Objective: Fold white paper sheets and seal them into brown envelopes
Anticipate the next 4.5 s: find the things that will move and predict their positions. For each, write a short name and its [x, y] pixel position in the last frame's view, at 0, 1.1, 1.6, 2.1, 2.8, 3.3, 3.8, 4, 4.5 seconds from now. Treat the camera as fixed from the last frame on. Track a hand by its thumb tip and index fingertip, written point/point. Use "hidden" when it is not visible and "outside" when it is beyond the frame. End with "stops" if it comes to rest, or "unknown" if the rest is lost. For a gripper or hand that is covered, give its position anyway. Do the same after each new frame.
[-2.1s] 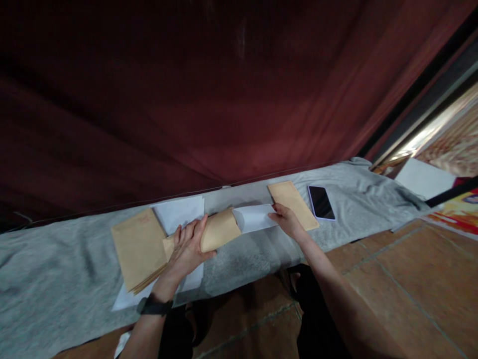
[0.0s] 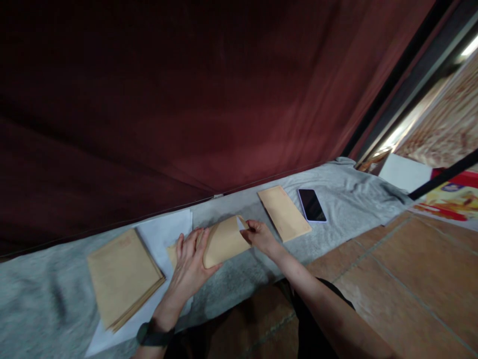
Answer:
brown envelope: [214, 244] [218, 219] [213, 225] [212, 225] [215, 226] [217, 229] [217, 228] [218, 230] [225, 234]
left hand: [220, 260]/[207, 230] [221, 241]/[222, 239] [225, 243]/[222, 242] [222, 244]/[220, 240] [234, 254]/[224, 242] [233, 257]/[224, 247] [228, 255]/[223, 246] [226, 253]/[222, 247] [231, 263]/[225, 254]
right hand: [240, 234]/[239, 232] [244, 230]/[243, 227] [237, 239]/[236, 235] [234, 240]/[233, 237] [233, 244]/[231, 240] [236, 243]/[234, 240] [236, 245]/[236, 241] [236, 245]/[236, 241] [247, 244]/[246, 242]

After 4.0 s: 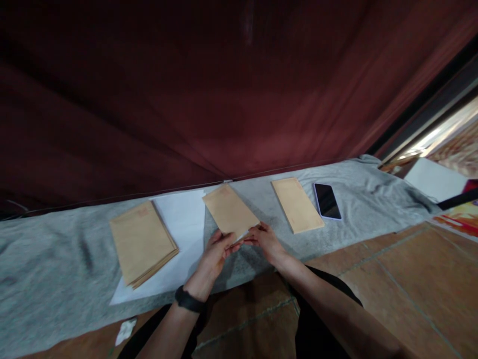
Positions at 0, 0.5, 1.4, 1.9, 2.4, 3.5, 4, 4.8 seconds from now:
brown envelope: [231, 212] [238, 217] [239, 227] stops
left hand: [237, 235]/[233, 229] [242, 245]/[236, 236] [242, 216]/[243, 205] [247, 207]/[249, 197] [248, 231]/[251, 217] [239, 263]/[243, 255] [237, 256]/[239, 254] [232, 255]/[236, 235]
right hand: [248, 229]/[247, 225] [259, 229]/[257, 228] [240, 251]/[239, 231] [240, 252]/[239, 232] [255, 259]/[242, 241] [258, 256]/[254, 257] [257, 251]/[252, 248] [249, 278]/[246, 251]

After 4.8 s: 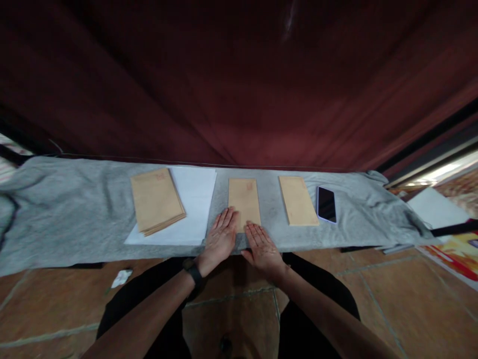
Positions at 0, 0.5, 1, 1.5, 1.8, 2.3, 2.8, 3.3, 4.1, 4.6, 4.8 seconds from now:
left hand: [232, 230]/[238, 214] [237, 238]/[248, 223] [240, 250]/[250, 230] [243, 240]/[245, 225] [254, 215]/[254, 202] [256, 196]/[257, 186] [244, 246]/[246, 228] [236, 242]/[239, 231] [234, 229]/[232, 229] stops
right hand: [243, 252]/[245, 229] [254, 251]/[255, 230] [246, 251]/[244, 231] [246, 249]/[246, 231] [247, 248]/[247, 230] [248, 250]/[246, 229] [244, 251]/[246, 231] [243, 250]/[245, 232] [246, 248]/[244, 232] [257, 246]/[256, 230] [255, 244]/[254, 229]

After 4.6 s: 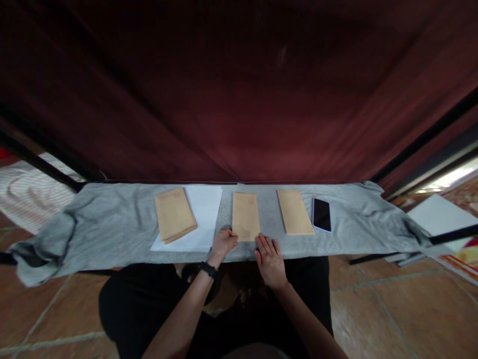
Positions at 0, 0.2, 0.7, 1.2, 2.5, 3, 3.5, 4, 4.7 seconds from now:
brown envelope: [245, 216] [245, 215] [251, 206] [248, 213] [246, 219] stops
left hand: [238, 238]/[236, 241] [239, 237]/[236, 240] [243, 220]/[244, 227] unknown
right hand: [257, 252]/[256, 238] [255, 250]/[254, 237] [259, 224]/[254, 221] [255, 237]/[254, 238] [251, 253]/[247, 238] [251, 255]/[248, 239] [259, 258]/[250, 247] [246, 236]/[241, 226] [245, 211]/[246, 200]

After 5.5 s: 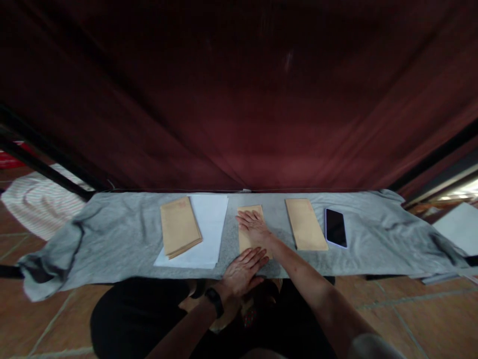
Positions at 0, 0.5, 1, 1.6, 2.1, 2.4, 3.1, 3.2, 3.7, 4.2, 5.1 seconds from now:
left hand: [263, 280]/[270, 260] [262, 278]/[270, 260] [263, 277]/[269, 260] [256, 279]/[261, 261] [260, 268]/[260, 253] [270, 247]/[267, 232] [262, 235]/[260, 222] [263, 243]/[262, 229] [267, 276]/[269, 254] [258, 276]/[261, 255] [250, 280]/[252, 260]
right hand: [241, 226]/[236, 219] [245, 214]/[250, 204] [257, 233]/[259, 220] [269, 275]/[265, 255] [270, 277]/[266, 259] [271, 276]/[266, 259] [272, 275]/[266, 258] [272, 275]/[266, 258] [272, 275]/[266, 258] [271, 274]/[265, 257] [264, 273]/[260, 257]

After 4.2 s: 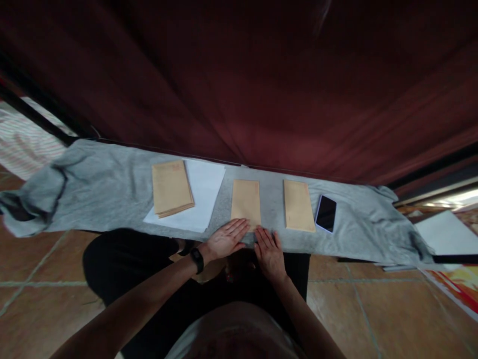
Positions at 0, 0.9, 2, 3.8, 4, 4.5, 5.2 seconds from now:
brown envelope: [246, 204] [247, 204] [247, 204] [244, 198] [238, 190] [245, 204] [245, 205]
left hand: [245, 245]/[251, 228] [236, 247]/[241, 231] [237, 245]/[242, 230] [240, 227]/[242, 221] [240, 213]/[242, 219] [249, 228]/[249, 235] [253, 202]/[256, 193]
right hand: [257, 245]/[255, 230] [251, 244]/[249, 229] [257, 229]/[255, 217] unknown

